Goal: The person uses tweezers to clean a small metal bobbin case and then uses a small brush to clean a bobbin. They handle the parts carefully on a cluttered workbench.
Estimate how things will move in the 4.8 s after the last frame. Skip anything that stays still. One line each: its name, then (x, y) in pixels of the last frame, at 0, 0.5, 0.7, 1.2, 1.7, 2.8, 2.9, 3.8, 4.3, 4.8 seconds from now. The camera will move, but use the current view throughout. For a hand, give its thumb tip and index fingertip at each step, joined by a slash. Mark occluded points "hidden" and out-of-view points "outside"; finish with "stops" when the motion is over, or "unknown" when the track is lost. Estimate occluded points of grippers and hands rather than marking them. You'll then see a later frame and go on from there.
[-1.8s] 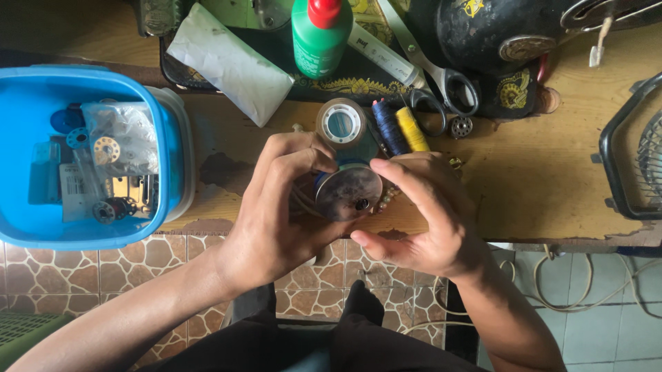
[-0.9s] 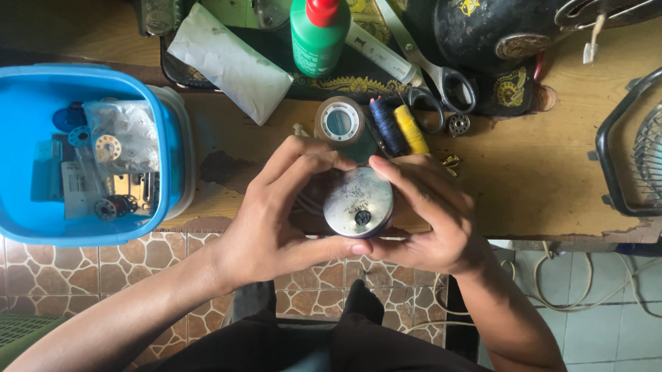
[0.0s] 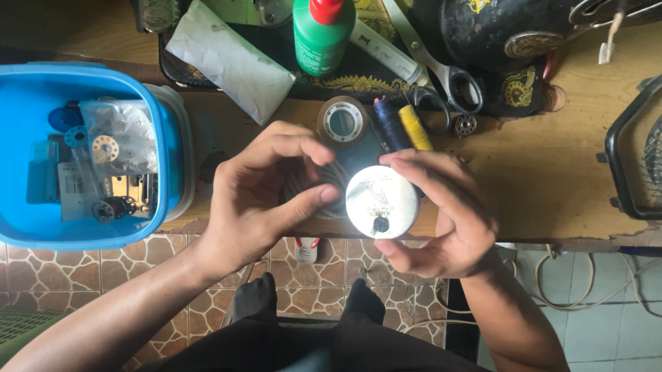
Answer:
round blue tin with shiny metal base: (381, 202) (377, 201) (377, 201) (376, 201) (376, 202) (381, 209) (377, 212) (371, 193) (367, 193) (365, 194)
left hand: (331, 197)/(329, 158) (321, 177)/(328, 177) (329, 195)/(327, 176) (339, 213)/(315, 213) (349, 226)/(335, 196) (355, 257)/(367, 164) (356, 259)/(367, 167) (353, 239)/(352, 138) (361, 246)/(354, 148) (357, 240)/(355, 147)
right hand: (379, 231)/(401, 159) (372, 230)/(398, 163) (371, 230)/(398, 164) (369, 231)/(398, 163) (370, 232)/(399, 165) (381, 261)/(438, 165) (373, 265)/(419, 182) (371, 231)/(404, 165) (358, 223)/(395, 172) (356, 225)/(392, 175)

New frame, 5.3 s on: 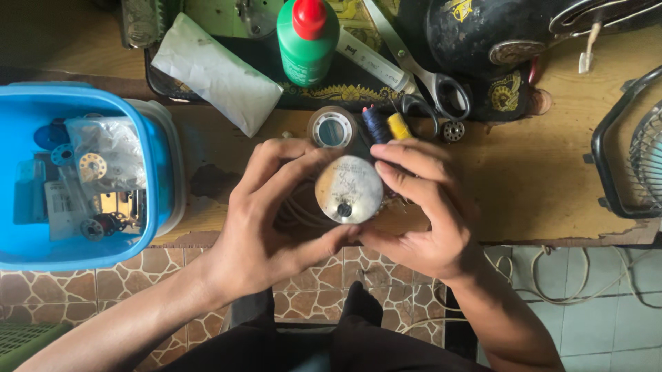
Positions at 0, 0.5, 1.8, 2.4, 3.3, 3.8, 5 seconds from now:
round blue tin with shiny metal base: (349, 190) (363, 176) (394, 158) (398, 159) (358, 185) (346, 186) (333, 148)
roll of clear tape with white core: (332, 129) (332, 129) (332, 129) (332, 129) (330, 150) (306, 139) (343, 156)
left hand: (347, 232)/(330, 150) (338, 222)/(327, 141) (335, 217)/(335, 138) (328, 200)/(319, 143) (319, 200)/(325, 143) (301, 178)/(279, 126) (333, 193)/(318, 129)
right hand: (345, 223)/(383, 166) (364, 201)/(399, 145) (380, 189)/(425, 140) (386, 191)/(427, 140) (356, 210)/(388, 155) (353, 211)/(374, 164) (363, 192)/(371, 168)

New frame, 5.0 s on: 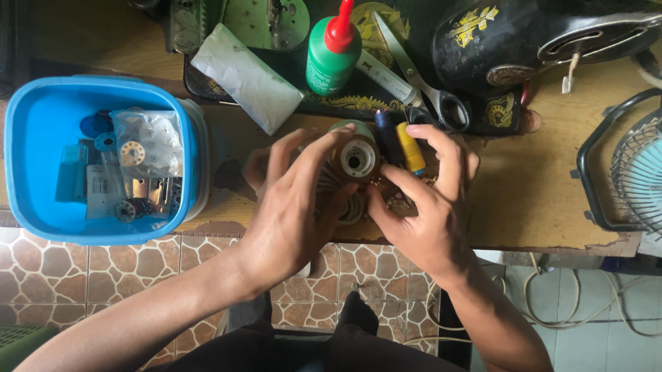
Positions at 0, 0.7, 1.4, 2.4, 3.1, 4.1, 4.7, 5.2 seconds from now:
semicircular metal needle plate: hidden hidden hidden hidden hidden hidden (78, 133) (145, 162)
left hand: (348, 189)/(339, 129) (335, 191)/(333, 116) (347, 213)/(343, 150) (155, 205)/(114, 163) (133, 208)/(104, 214) (96, 181)/(89, 178) (61, 135)/(28, 121) (101, 178)/(79, 129)
right hand: (374, 191)/(383, 168) (374, 191)/(383, 164) (375, 192)/(380, 166) (275, 227)/(257, 210) (168, 243)/(160, 213) (197, 234)/(168, 209) (211, 213)/(197, 184) (191, 215)/(189, 154)

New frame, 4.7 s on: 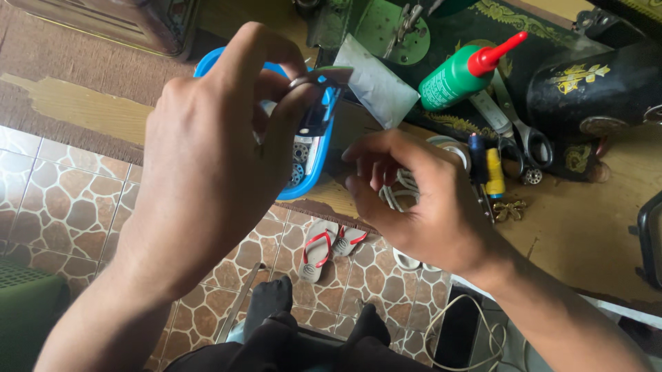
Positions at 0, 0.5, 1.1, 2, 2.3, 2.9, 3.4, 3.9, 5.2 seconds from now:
semicircular metal needle plate: (321, 91) (346, 128) (375, 121) (437, 163) (468, 190) (494, 215) (490, 219) (489, 230) (485, 226)
left hand: (308, 89)/(290, 72) (332, 131)/(331, 88) (304, 108)/(284, 65) (411, 181)/(420, 132) (443, 213)/(448, 201) (452, 225)/(467, 207) (465, 213)/(463, 211) (465, 221)/(471, 213) (461, 244)/(487, 196)
right hand: (353, 186)/(352, 158) (343, 183)/(367, 130) (400, 131)/(392, 108) (466, 171)/(457, 158) (481, 203)/(482, 189) (486, 224)/(501, 224) (488, 229)/(507, 216) (481, 230)/(501, 220) (479, 231)/(492, 232)

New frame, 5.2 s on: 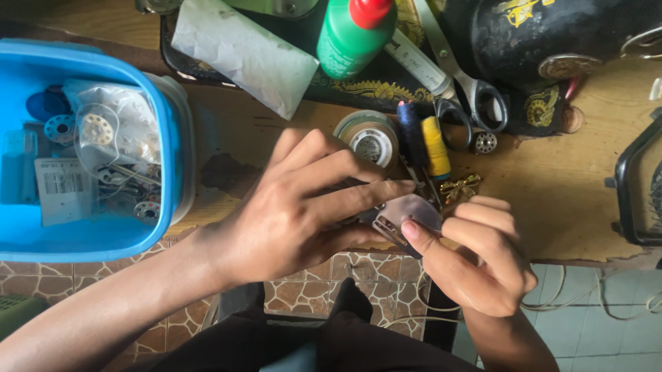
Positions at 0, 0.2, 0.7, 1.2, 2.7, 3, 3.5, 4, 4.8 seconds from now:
semicircular metal needle plate: (407, 221) (409, 223) (404, 222) (409, 226) (417, 230) (416, 230) (411, 229) (412, 227) (415, 221)
left hand: (377, 249)/(397, 187) (379, 248)/(398, 191) (377, 247)/(398, 187) (379, 247)/(399, 194) (380, 260)/(397, 204) (372, 260)/(393, 219) (363, 250)/(380, 236) (379, 250)/(389, 220) (383, 246)/(416, 208)
right hand: (405, 222)/(417, 227) (399, 229)/(407, 228) (418, 212)/(407, 215) (412, 212)/(426, 206) (429, 238)/(438, 205) (429, 244)/(434, 207) (427, 247)/(415, 224) (429, 241)/(438, 214) (432, 235)/(436, 206)

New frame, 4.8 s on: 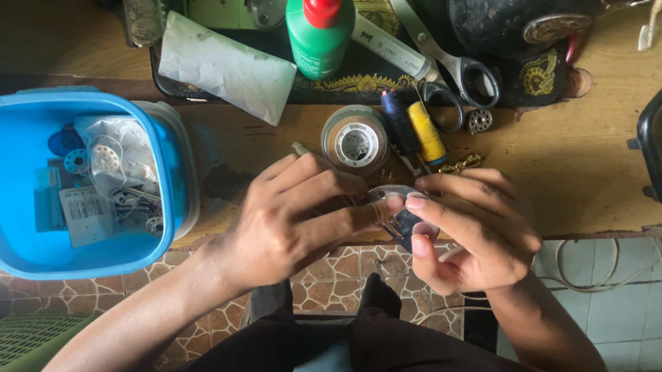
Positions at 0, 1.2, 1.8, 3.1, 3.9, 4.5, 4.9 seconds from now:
semicircular metal needle plate: (401, 214) (406, 216) (406, 222) (417, 214) (410, 204) stops
left hand: (375, 242)/(398, 201) (375, 245)/(397, 195) (369, 243)/(396, 194) (386, 241)/(402, 182) (374, 223)/(381, 188) (364, 227)/(363, 213) (369, 242)/(385, 224)
right hand: (422, 226)/(421, 197) (394, 211)/(419, 195) (411, 202)/(424, 202) (414, 217)/(429, 180) (408, 235)/(422, 210) (416, 233)/(422, 211) (417, 228)/(423, 212)

